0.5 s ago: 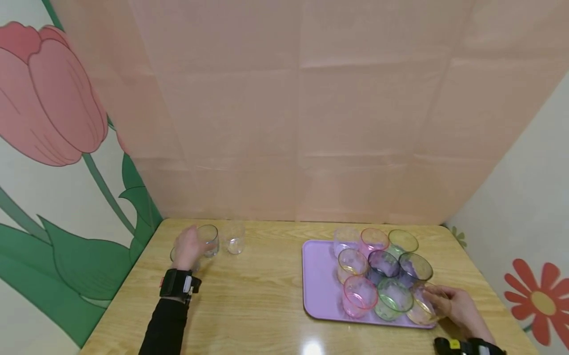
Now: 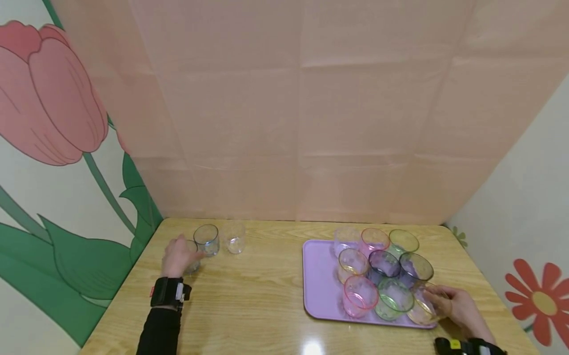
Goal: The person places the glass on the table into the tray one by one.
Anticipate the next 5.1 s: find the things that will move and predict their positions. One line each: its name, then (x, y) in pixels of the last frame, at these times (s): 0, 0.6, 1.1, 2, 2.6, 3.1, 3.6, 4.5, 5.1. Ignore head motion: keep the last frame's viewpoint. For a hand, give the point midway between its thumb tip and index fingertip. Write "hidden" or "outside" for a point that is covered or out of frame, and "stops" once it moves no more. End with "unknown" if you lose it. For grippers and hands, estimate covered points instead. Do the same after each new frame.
blue-tinted glass: (187, 257) (188, 256) (181, 251) (195, 234) (226, 231) (248, 229) (276, 235) (304, 237) (311, 242)
left hand: (208, 245) (204, 253) (195, 249) (213, 226) (246, 225) (270, 221) (298, 229) (325, 233) (332, 238)

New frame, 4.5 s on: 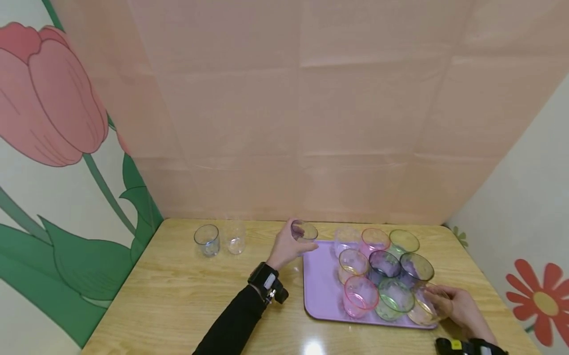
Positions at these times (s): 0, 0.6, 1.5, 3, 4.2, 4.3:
blue-tinted glass: (304, 238) (311, 242) (320, 244) stops
left hand: (325, 233) (332, 238) (337, 240) (307, 228) (258, 230) (256, 229)

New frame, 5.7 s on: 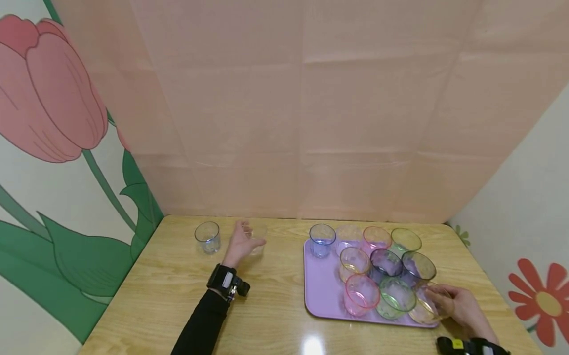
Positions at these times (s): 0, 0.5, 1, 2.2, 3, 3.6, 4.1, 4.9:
clear glass: (255, 239) (273, 244) (291, 250) (321, 264) stops
left hand: (272, 231) (294, 233) (311, 242) (340, 262) (342, 264) (341, 267) (340, 267) (314, 250)

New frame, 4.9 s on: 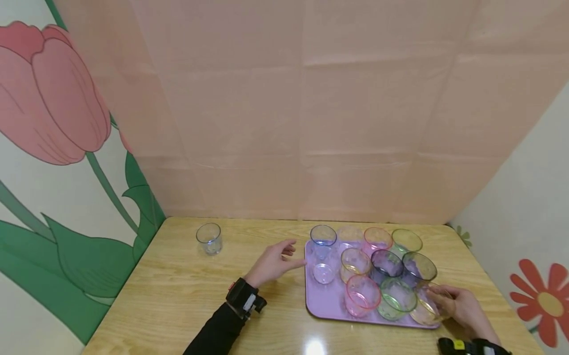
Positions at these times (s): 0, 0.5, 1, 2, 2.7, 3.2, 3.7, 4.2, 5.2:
blue-tinted glass: (209, 239) (209, 239) (209, 239) (211, 238) (225, 239) (245, 243) (269, 253) (293, 269) (322, 290)
left hand: (315, 251) (276, 229) (239, 224) (224, 233) (241, 231) (263, 236) (289, 250) (315, 267) (343, 292)

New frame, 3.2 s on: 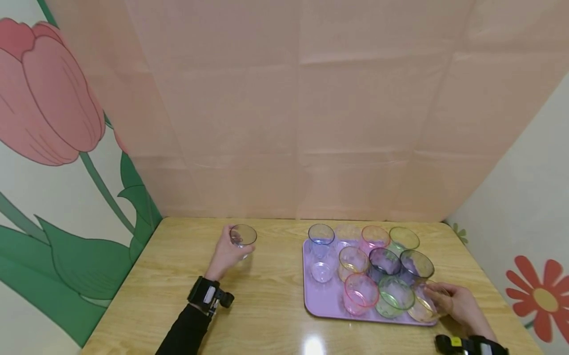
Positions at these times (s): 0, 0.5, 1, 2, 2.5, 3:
blue-tinted glass: (243, 243) (267, 253) (291, 268) (320, 289) (323, 293) (325, 293)
left hand: (261, 236) (288, 249) (313, 266) (342, 290) (342, 297) (344, 298)

